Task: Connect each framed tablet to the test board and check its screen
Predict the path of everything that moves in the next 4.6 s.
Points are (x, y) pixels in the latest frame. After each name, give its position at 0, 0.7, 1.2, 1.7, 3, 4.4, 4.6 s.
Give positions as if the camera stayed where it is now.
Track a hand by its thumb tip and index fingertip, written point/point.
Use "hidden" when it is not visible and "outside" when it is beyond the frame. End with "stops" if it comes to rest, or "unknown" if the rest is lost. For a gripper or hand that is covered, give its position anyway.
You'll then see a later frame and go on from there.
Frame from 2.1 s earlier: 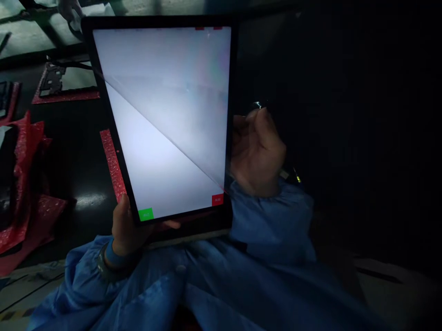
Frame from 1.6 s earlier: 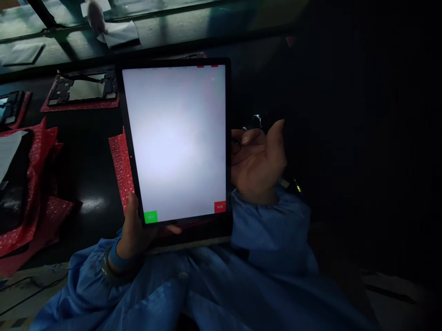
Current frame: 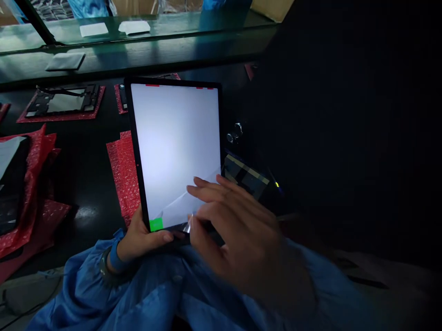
black framed tablet screen: (178, 156) (163, 147) (163, 152) (149, 135) (152, 138) (162, 161) (162, 160)
clear protective film: (185, 210) (179, 235) (184, 227) (177, 251) hidden (184, 233) (183, 233)
left hand: (175, 231)/(173, 207) (164, 219)/(150, 202) (162, 215)/(147, 202) (165, 216)/(148, 198) unknown
right hand: (191, 218)/(190, 229) (184, 281)/(200, 276) (171, 265)/(187, 260) (200, 259)/(189, 240) (216, 208)/(224, 178) (233, 212)/(221, 187) (237, 211)/(221, 186)

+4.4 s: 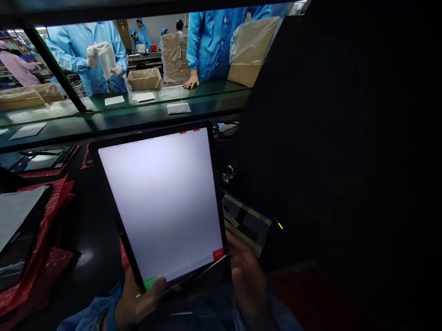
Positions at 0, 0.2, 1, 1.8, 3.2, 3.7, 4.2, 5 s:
black framed tablet screen: (164, 207) (164, 206) (176, 208) (176, 208) (166, 200) (158, 201) (154, 206) (157, 206)
clear protective film: (185, 290) (185, 290) hidden (186, 286) (185, 249) (161, 222) (155, 206) (157, 205)
right hand: (234, 265)/(222, 233) (237, 264)/(221, 232) (254, 279)/(227, 239) (251, 271)/(225, 236) (256, 233)/(210, 232) (141, 309)/(140, 269) (172, 220)/(154, 194) (215, 230)/(217, 214)

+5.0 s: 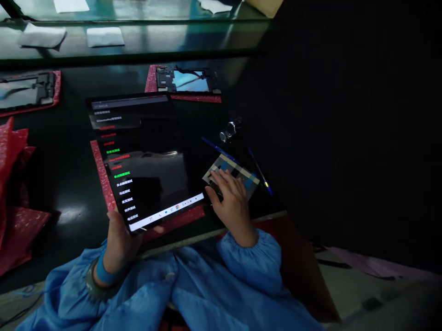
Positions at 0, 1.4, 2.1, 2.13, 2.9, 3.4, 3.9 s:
black framed tablet screen: (145, 161) (165, 175) (148, 177) (149, 177) (153, 172) stops
blue plastic pry stick: (218, 149) (218, 149) (218, 149) (218, 149) (218, 149) (220, 149) (230, 191)
orange flex cable: hidden hidden hidden hidden (199, 195) (225, 184) (225, 184)
left hand: (112, 211)/(147, 197) (104, 216)/(119, 192) (123, 204)/(130, 182) (126, 204)/(131, 182) (177, 202)/(179, 205) (172, 198)/(175, 194) (172, 196)/(170, 192)
right hand: (205, 187)/(208, 173) (182, 216)/(169, 205) (191, 178)/(188, 176) (191, 180)/(188, 179) (197, 202)/(190, 211) (230, 157)/(226, 158) (193, 177)/(194, 191)

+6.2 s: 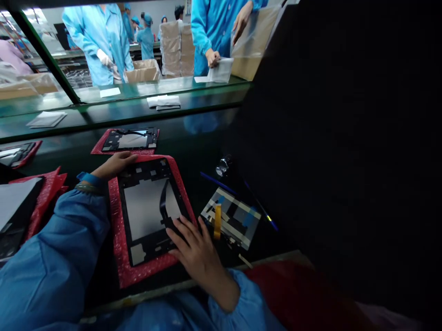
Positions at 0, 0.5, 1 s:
black framed tablet screen: (152, 210) (164, 144) hidden
red bubble wrap sheet: (155, 211) (160, 148) hidden
left hand: (144, 160)/(134, 164) (139, 123)/(138, 125) unknown
right hand: (169, 247)/(166, 230) (179, 244)/(177, 226) (185, 243)/(177, 236)

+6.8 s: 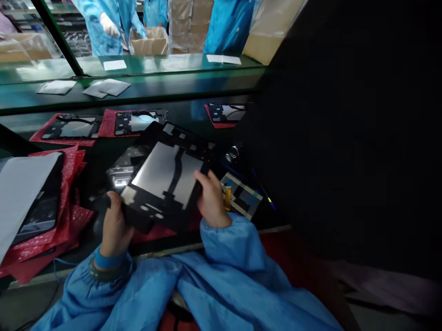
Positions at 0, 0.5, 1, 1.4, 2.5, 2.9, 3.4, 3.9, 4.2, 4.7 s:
black framed tablet screen: (169, 175) (169, 187) (169, 190) (179, 188) (187, 182) (162, 188) (164, 185) stops
black framed tablet screen: (138, 216) (68, 166) (120, 170) (119, 173) (137, 189) hidden hidden hidden hidden hidden
red bubble wrap sheet: (159, 232) (159, 232) (159, 232) (168, 196) (178, 196) (164, 193) (164, 189) stops
orange flex cable: (227, 197) (227, 197) (227, 197) (227, 197) hidden hidden (230, 199) (223, 184) (218, 181) (212, 192)
left hand: (112, 188)/(131, 189) (79, 204)/(70, 198) (114, 211)/(108, 201) (120, 216)/(121, 201) (119, 186)/(148, 185) (148, 196)/(144, 186) (168, 183)/(158, 165) (176, 184)/(178, 166) (186, 186)/(187, 182) (190, 186)/(187, 186)
right hand: (197, 171)/(195, 168) (182, 169)/(182, 169) (183, 176)/(192, 175) (195, 168)/(202, 167) (201, 158)/(199, 162) (187, 165)/(189, 162) (227, 189)/(233, 198) (215, 180)/(222, 185) (216, 181)/(206, 182) (214, 192)/(204, 186)

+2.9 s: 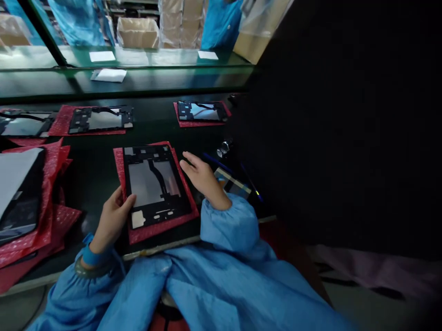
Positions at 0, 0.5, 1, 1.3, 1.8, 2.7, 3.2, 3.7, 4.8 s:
orange flex cable: hidden (221, 193) (214, 178) (209, 175) (204, 186) (196, 188) (195, 189) (194, 190) (191, 192)
left hand: (139, 193)/(135, 183) (160, 179)/(149, 161) (168, 180)/(170, 162) (178, 182)/(179, 177) (182, 182)/(179, 181) (185, 187)/(184, 187) stops
right hand: (179, 160)/(181, 157) (218, 184)/(224, 192) (207, 174)/(213, 179) (208, 176)/(198, 177) (206, 187)/(196, 181) (195, 190)/(189, 187) (195, 190)/(189, 187) (193, 191)/(188, 188) (189, 193)/(186, 189)

